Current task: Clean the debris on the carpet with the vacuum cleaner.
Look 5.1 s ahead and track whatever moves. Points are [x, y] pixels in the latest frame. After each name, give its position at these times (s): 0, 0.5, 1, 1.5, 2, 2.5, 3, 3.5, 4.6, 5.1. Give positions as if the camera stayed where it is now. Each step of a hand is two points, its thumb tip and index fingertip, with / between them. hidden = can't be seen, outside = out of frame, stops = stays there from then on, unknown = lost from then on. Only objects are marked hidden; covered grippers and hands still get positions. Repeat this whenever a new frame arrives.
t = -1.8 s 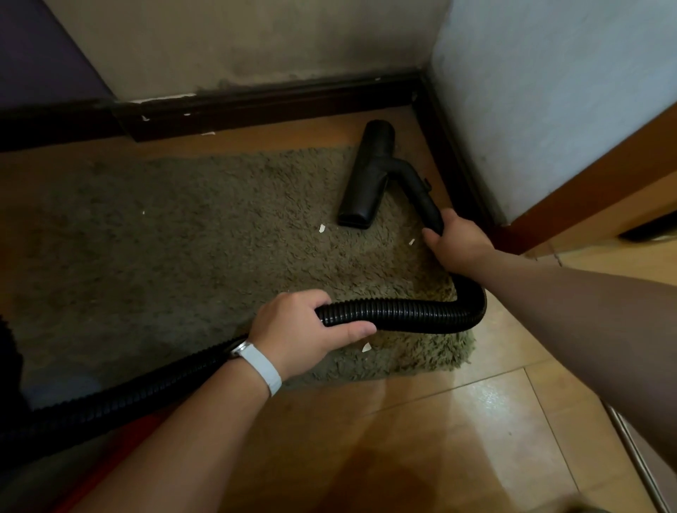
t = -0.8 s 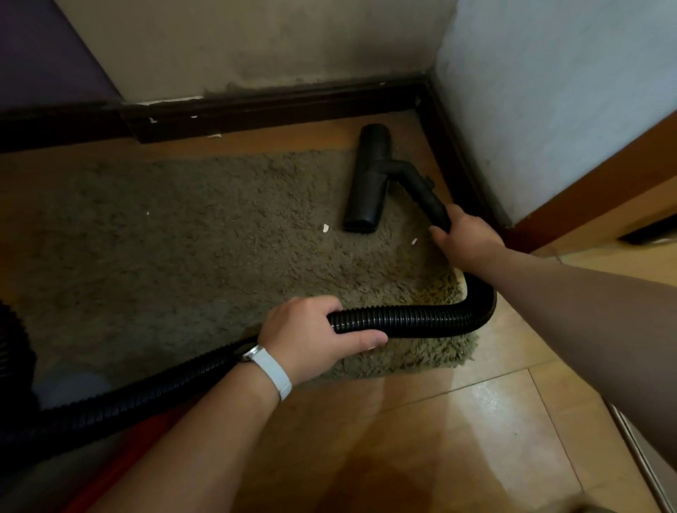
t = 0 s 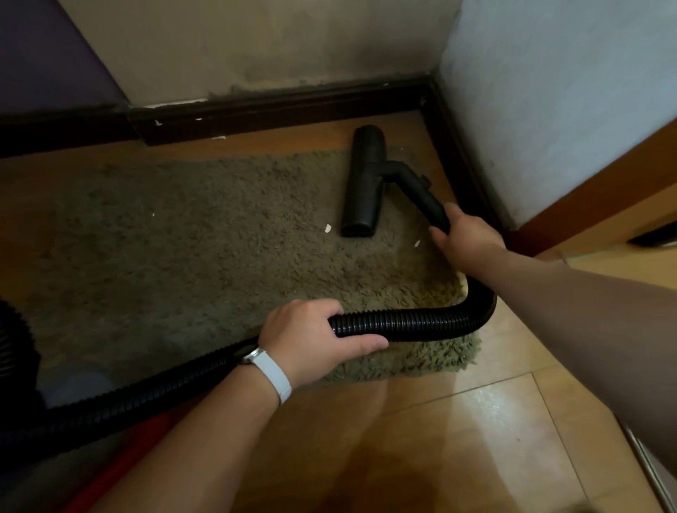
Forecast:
red vacuum cleaner with black hose and floor nozzle: [369, 175] [389, 168] [343, 180] [384, 159] [368, 156] [378, 160] [374, 172] [394, 158] [356, 182] [339, 198]
left hand: [383, 337]/[336, 336] [379, 342]/[334, 340] [385, 345]/[341, 342] [383, 339]/[336, 337] [383, 324]/[336, 327] [387, 328]/[341, 328] [389, 333]/[339, 334] [387, 330]/[340, 330] [393, 335]/[347, 333] [398, 348]/[348, 342]
right hand: [433, 226]/[441, 215] [440, 225]/[454, 218] [414, 221]/[419, 201] [432, 212]/[444, 205] [414, 214]/[428, 212] [421, 224]/[434, 222] [423, 230]/[437, 231] [428, 225]/[441, 225] [419, 235]/[431, 230] [415, 241]/[427, 236]

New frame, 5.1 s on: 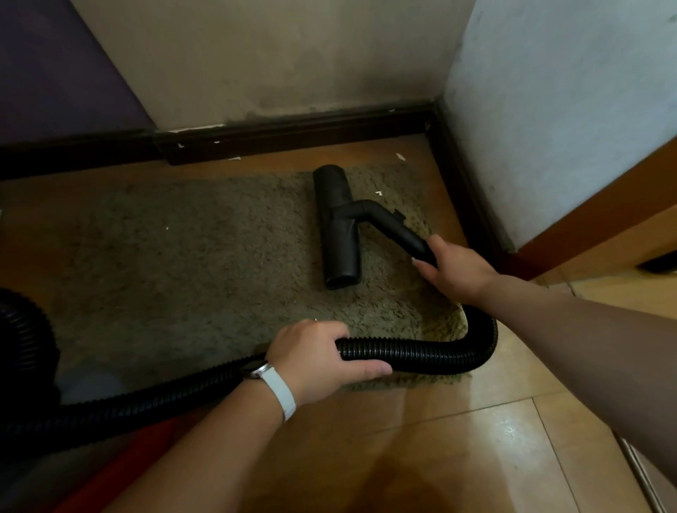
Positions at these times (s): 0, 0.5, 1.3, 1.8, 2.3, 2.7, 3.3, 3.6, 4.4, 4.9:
red vacuum cleaner with black hose and floor nozzle: [340, 218] [325, 230] [282, 298] [322, 315] [325, 335] [383, 332] [328, 365] [416, 293] [415, 247] [412, 243]
left hand: [388, 364]/[342, 357] [376, 379]/[328, 368] [374, 445]/[327, 417] [388, 484]/[338, 444] [394, 498]/[343, 450] [419, 484]/[368, 440] [409, 498]/[360, 447] [423, 479]/[375, 430] [417, 436]/[366, 401] [418, 410]/[367, 381]
right hand: [414, 261]/[426, 256] [403, 266]/[415, 261] [379, 314]/[386, 296] [418, 353]/[424, 343] [424, 375]/[427, 362] [473, 392]/[481, 385] [437, 401]/[442, 380] [496, 363]/[509, 358] [486, 303]/[505, 304] [476, 299]/[490, 308]

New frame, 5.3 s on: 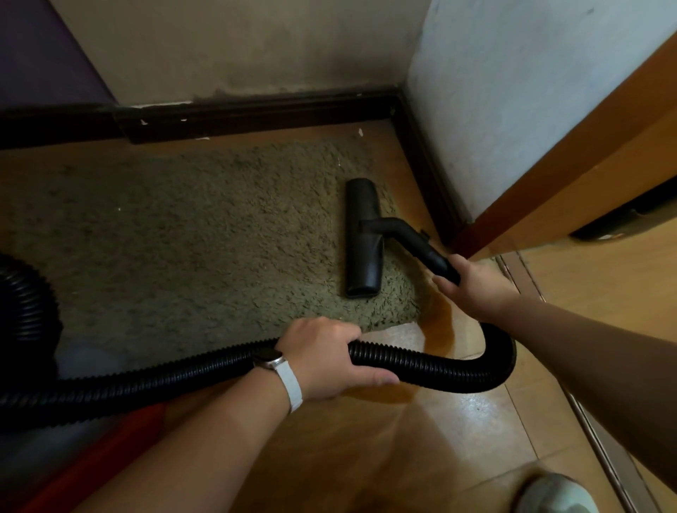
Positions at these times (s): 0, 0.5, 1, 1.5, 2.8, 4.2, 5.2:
red vacuum cleaner with black hose and floor nozzle: [366, 230] [361, 208] [375, 208] [399, 226] [363, 207] [397, 216] [396, 199]
left hand: [395, 375]/[348, 354] [386, 372]/[338, 353] [392, 358]/[343, 340] [389, 373]/[341, 350] [388, 364]/[342, 348] [393, 368]/[346, 350] [395, 361]/[348, 344]
right hand: [436, 278]/[445, 274] [427, 264]/[434, 261] [435, 256]/[442, 254] [451, 283]/[458, 284] [428, 263]/[442, 259] [470, 264]/[482, 262] [460, 252]/[474, 243]

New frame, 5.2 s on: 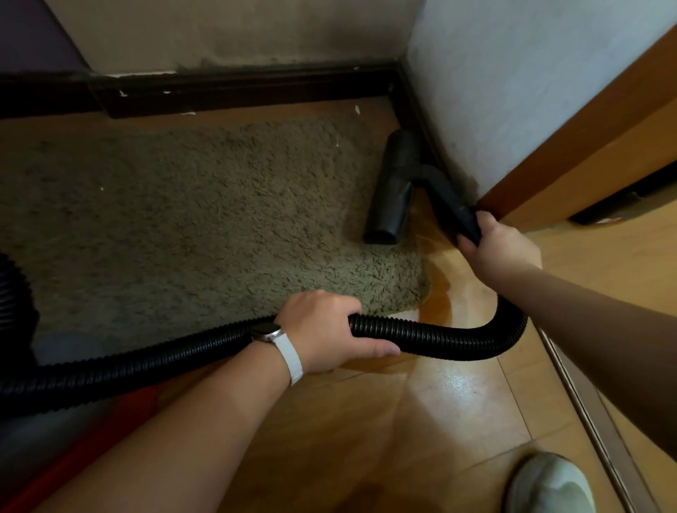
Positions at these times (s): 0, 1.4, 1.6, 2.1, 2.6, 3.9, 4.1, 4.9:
red vacuum cleaner with black hose and floor nozzle: [398, 179] [389, 113] [367, 123] [354, 127] [312, 144] [277, 149] [290, 115] [293, 127]
left hand: [397, 347]/[347, 330] [361, 245]/[310, 251] [353, 238]/[306, 243] [344, 236]/[299, 244] [347, 249]/[298, 254] [326, 263]/[283, 265] [327, 243]/[285, 249] [311, 254]/[269, 261]
right hand: [462, 235]/[476, 226] [427, 179]/[439, 180] [408, 185]/[418, 185] [392, 189]/[401, 186] [373, 190]/[376, 177] [351, 192]/[350, 182] [358, 169]/[360, 160] [351, 180]/[356, 179]

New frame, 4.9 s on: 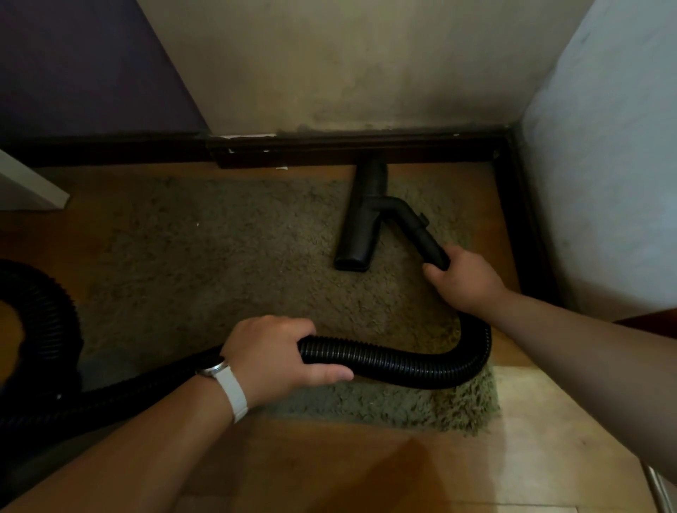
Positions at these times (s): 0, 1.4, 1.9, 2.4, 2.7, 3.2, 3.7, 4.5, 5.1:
red vacuum cleaner with black hose and floor nozzle: [367, 208] [375, 192] [362, 190] [360, 197] [311, 203] [353, 198] [389, 218] [389, 206] [430, 208]
left hand: [347, 377]/[311, 351] [240, 304]/[212, 301] [239, 318]/[216, 309] [235, 348]/[225, 325] [274, 367]/[257, 336] [363, 339]/[328, 320] [363, 347]/[332, 323] [373, 350]/[336, 324] [385, 351]/[345, 324]
right hand: [424, 262]/[432, 259] [383, 259]/[395, 266] [364, 258]/[379, 260] [376, 266]/[391, 271] [369, 271]/[382, 271] [428, 240]/[433, 234] [452, 273]/[459, 275] [449, 256]/[456, 251] [476, 263]/[483, 266]

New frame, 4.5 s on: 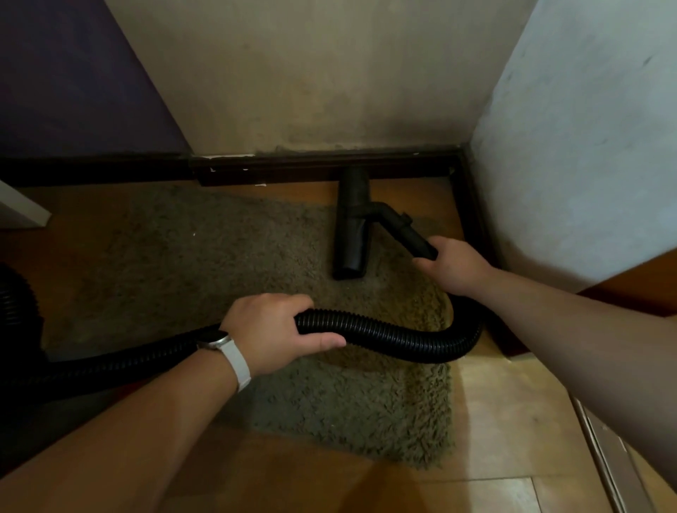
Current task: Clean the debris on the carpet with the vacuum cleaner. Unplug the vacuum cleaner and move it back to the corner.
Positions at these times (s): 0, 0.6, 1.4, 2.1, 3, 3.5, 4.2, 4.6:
red vacuum cleaner with black hose and floor nozzle: [355, 216] [391, 217] [380, 223] [249, 277] [189, 309] [178, 311] [149, 307] [149, 307]
left hand: [341, 337]/[311, 320] [352, 338]/[319, 320] [352, 351]/[317, 332] [280, 422]/[249, 392] [159, 458]/[133, 425] [146, 487]/[116, 452] outside outside
right hand: [412, 259]/[418, 255] [436, 265]/[443, 267] [432, 275]/[440, 275] [329, 307]/[334, 298] [266, 337]/[277, 328] [272, 363]/[280, 339] [18, 456]/[16, 382] outside

